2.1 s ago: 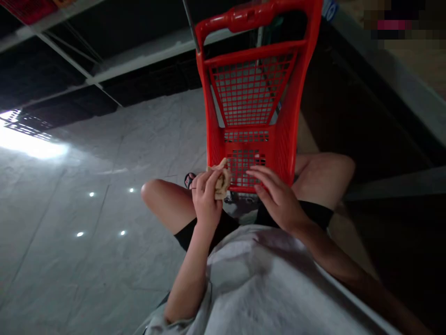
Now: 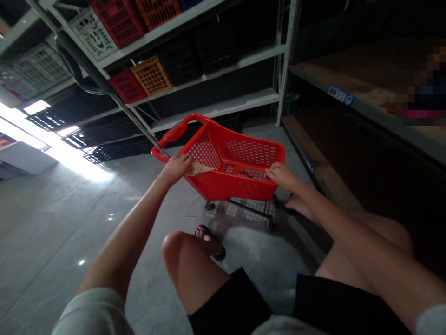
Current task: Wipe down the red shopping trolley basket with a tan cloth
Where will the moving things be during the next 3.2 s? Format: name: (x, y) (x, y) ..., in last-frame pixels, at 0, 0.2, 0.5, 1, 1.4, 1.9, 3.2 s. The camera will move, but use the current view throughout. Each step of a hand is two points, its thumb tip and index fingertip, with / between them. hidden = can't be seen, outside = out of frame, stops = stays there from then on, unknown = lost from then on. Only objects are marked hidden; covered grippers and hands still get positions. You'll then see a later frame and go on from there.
red shopping trolley: (230, 166) (224, 166) (225, 165) (232, 164) (221, 163) (220, 164) (234, 167)
tan cloth: (199, 168) (238, 177) (268, 168) (207, 173) (268, 188) (279, 180) (219, 198)
left hand: (203, 166)/(195, 167) (225, 175)/(223, 176) (260, 168)/(257, 168) (195, 178)/(200, 171) (262, 192)/(263, 192) (268, 186)/(270, 186) (206, 198)/(211, 197)

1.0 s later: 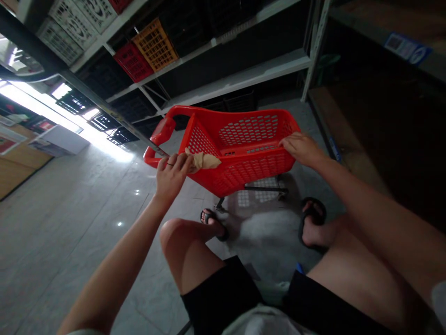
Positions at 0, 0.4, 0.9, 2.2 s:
red shopping trolley: (233, 151) (222, 150) (221, 150) (237, 153)
tan cloth: (203, 161) (275, 178) (289, 170) (219, 186)
left hand: (191, 166)/(197, 159) (268, 183)/(270, 182) (276, 176)/(278, 176) (206, 186)/(211, 185)
right hand: (280, 140)/(279, 149) (287, 151)/(278, 154) (295, 151)/(281, 152) (260, 152)/(258, 147)

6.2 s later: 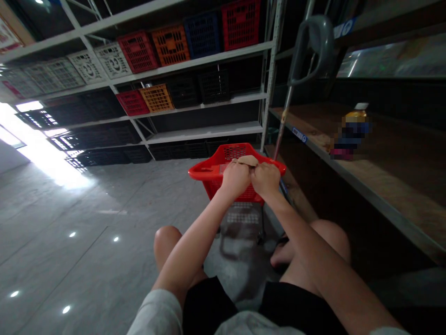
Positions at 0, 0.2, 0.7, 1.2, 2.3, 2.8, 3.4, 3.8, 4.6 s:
red shopping trolley: (236, 175) (236, 176) (232, 176) (231, 176) (236, 184) (240, 182) (235, 182) (240, 181) (241, 173)
tan cloth: (247, 162) (243, 166) (229, 171) (212, 175) hidden (232, 193) (251, 181) (214, 196) (232, 211)
left hand: (244, 167)/(244, 171) (245, 174)/(241, 170) (231, 178)/(232, 170) (209, 176)/(217, 170) unknown
right hand: (252, 166)/(251, 171) (259, 163)/(256, 168) (239, 165)/(233, 164) (244, 161)/(236, 159) (246, 169)/(240, 173) (260, 174)/(266, 179) (257, 174)/(262, 179) (259, 172)/(264, 177) (257, 170)/(259, 176)

